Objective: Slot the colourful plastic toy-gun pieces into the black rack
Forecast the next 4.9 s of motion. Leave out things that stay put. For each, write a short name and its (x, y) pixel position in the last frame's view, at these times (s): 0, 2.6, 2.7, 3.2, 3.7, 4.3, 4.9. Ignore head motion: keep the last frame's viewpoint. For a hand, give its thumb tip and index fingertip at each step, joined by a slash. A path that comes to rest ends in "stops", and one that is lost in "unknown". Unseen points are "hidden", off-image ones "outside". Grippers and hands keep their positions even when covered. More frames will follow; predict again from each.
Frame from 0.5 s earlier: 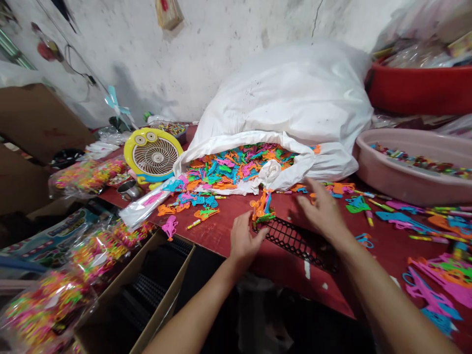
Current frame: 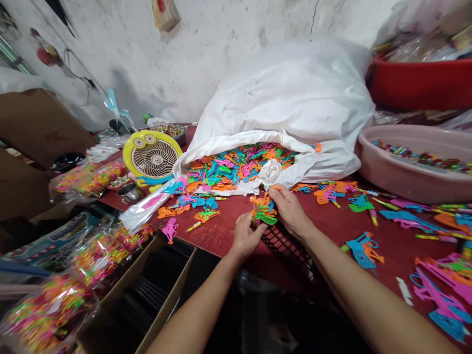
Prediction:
black plastic rack: (284, 246) (291, 229) (298, 227) (305, 212) (305, 207) (285, 223) (265, 229)
green toy gun: (265, 213) (307, 187) (318, 183) (313, 201) (308, 219) (302, 239) (302, 239)
left hand: (266, 224)/(264, 221) (287, 184)/(278, 180) (301, 185)/(284, 173) (341, 222)/(349, 187) (338, 218)/(345, 190) (319, 179)/(312, 173) (311, 201)/(308, 199)

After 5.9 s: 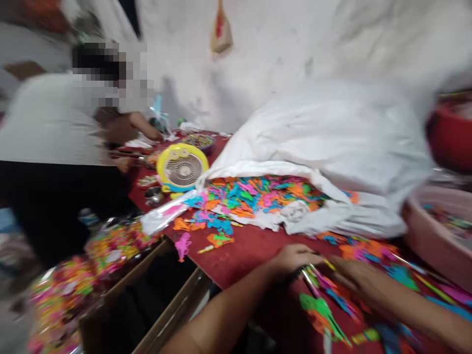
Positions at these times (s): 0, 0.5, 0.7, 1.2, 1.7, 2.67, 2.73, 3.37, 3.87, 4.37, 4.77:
black plastic rack: (289, 283) (291, 287) (294, 291) (292, 283) (290, 292) (289, 282) (292, 285) (261, 316) outside outside outside
left hand: (329, 262)/(324, 263) (325, 257)/(321, 262) (309, 241)/(311, 249) (306, 240)/(309, 250) (302, 240)/(307, 249) (287, 232)/(296, 238) (288, 232)/(295, 237) (265, 270)/(270, 259) (262, 299)/(264, 280) (287, 309)/(287, 281) (287, 302)/(293, 282)

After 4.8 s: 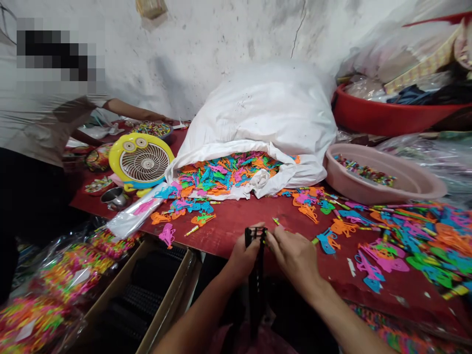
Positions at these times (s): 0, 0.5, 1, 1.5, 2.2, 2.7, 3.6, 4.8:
black plastic rack: (256, 277) (251, 230) (239, 227) stops
left hand: (264, 236)/(265, 224) (259, 214)/(258, 203) (268, 230)/(263, 210) stops
right hand: (271, 232)/(276, 243) (269, 203)/(269, 212) (269, 219)/(266, 218) (270, 222)/(270, 223) (271, 214)/(275, 216) (280, 192)/(290, 202) (258, 219)/(263, 223) (290, 195)/(294, 191)

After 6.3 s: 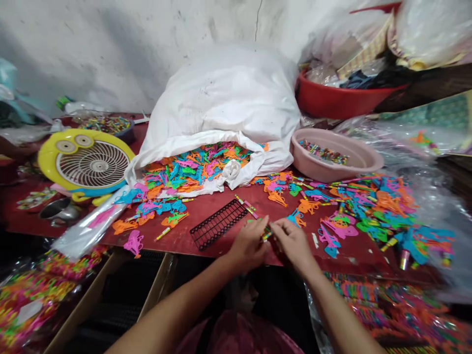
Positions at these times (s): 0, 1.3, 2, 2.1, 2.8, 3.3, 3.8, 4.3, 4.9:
green toy gun: (264, 234) (254, 225) (256, 216) (252, 215) (258, 225) (251, 226) (250, 227) (251, 228) hidden
orange toy gun: (307, 206) (307, 206) (267, 217) (264, 222) (292, 226) (290, 231) (290, 232) (286, 232) (336, 197)
left hand: (265, 237)/(268, 219) (248, 218)/(249, 209) (263, 213)/(266, 217) (262, 214)/(264, 217) (266, 229)/(269, 226) (272, 236)/(277, 238) (272, 237)/(273, 244) (273, 243)/(271, 251) (265, 215)/(267, 208)
right hand: (273, 222)/(275, 232) (319, 212)/(309, 199) (275, 218)/(274, 205) (273, 223)/(267, 207) (283, 229)/(280, 227) (283, 233)/(281, 232) (283, 234)/(280, 232) (282, 233)/(280, 237) (333, 194)/(337, 195)

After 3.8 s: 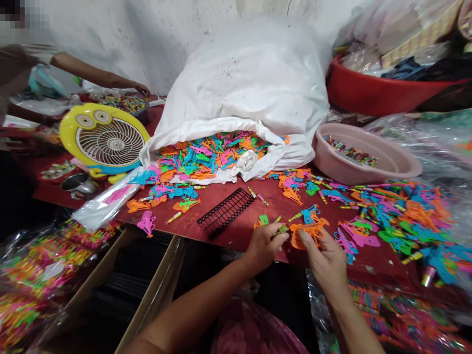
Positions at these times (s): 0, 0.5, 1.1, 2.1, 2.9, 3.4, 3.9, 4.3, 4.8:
orange toy gun: (308, 232) (305, 233) (361, 202) (364, 206) stops
orange toy gun: (292, 196) (292, 196) (292, 196) (291, 206) (319, 215) (318, 215) (311, 216) (304, 218) (301, 219)
small yellow patterned tube: (251, 192) (251, 192) (251, 192) (251, 192) (255, 193) (257, 194) (283, 210) (284, 214) (283, 216)
left hand: (288, 236)/(287, 243) (288, 241)/(285, 249) (280, 211)/(282, 204) (288, 200)/(285, 205) (255, 196)/(257, 195) (258, 193)/(256, 194) (287, 212)/(288, 209) (285, 217)/(291, 215) (285, 220)/(285, 224)
right hand: (301, 233)/(297, 231) (300, 233)/(297, 236) (358, 198)/(361, 199) (303, 209)/(297, 206) (318, 214)/(312, 218) (312, 215)/(309, 217) (305, 219)/(300, 218) (299, 224)/(295, 224) (295, 224)/(294, 227)

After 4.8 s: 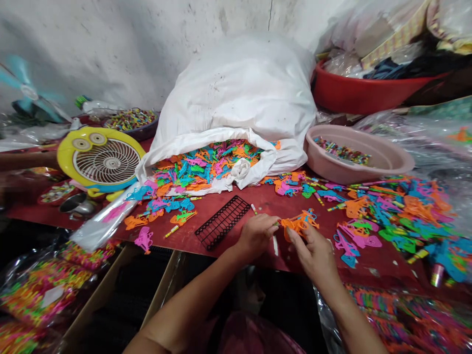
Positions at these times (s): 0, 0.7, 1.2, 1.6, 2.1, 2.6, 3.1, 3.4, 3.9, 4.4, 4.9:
orange toy gun: (296, 224) (292, 219) (358, 207) stops
pink toy gun: hidden (285, 187) (285, 187) (283, 192) (278, 205) (291, 218) (298, 215) (294, 213) (284, 216) stops
small pink patterned tube: (254, 208) (254, 208) hidden hidden hidden (254, 210) (263, 209) (270, 209) (264, 218) (272, 224) (274, 222)
left hand: (279, 227)/(281, 230) (273, 225)/(276, 221) (270, 203)/(273, 199) (270, 204)/(272, 195) (273, 207)/(271, 209) (250, 208)/(254, 209) (259, 211)/(257, 213) (271, 214)/(275, 209) (272, 222)/(265, 209) (273, 226)/(276, 220) (274, 226)/(277, 230)
right hand: (289, 231)/(289, 233) (292, 222)/(291, 225) (320, 196)/(320, 186) (291, 200)/(285, 195) (285, 215)/(278, 217) (287, 221)/(281, 217) (291, 219)/(295, 222) (285, 214)/(289, 218) (278, 219)/(278, 221) (283, 228)/(284, 235) (283, 226)/(286, 234)

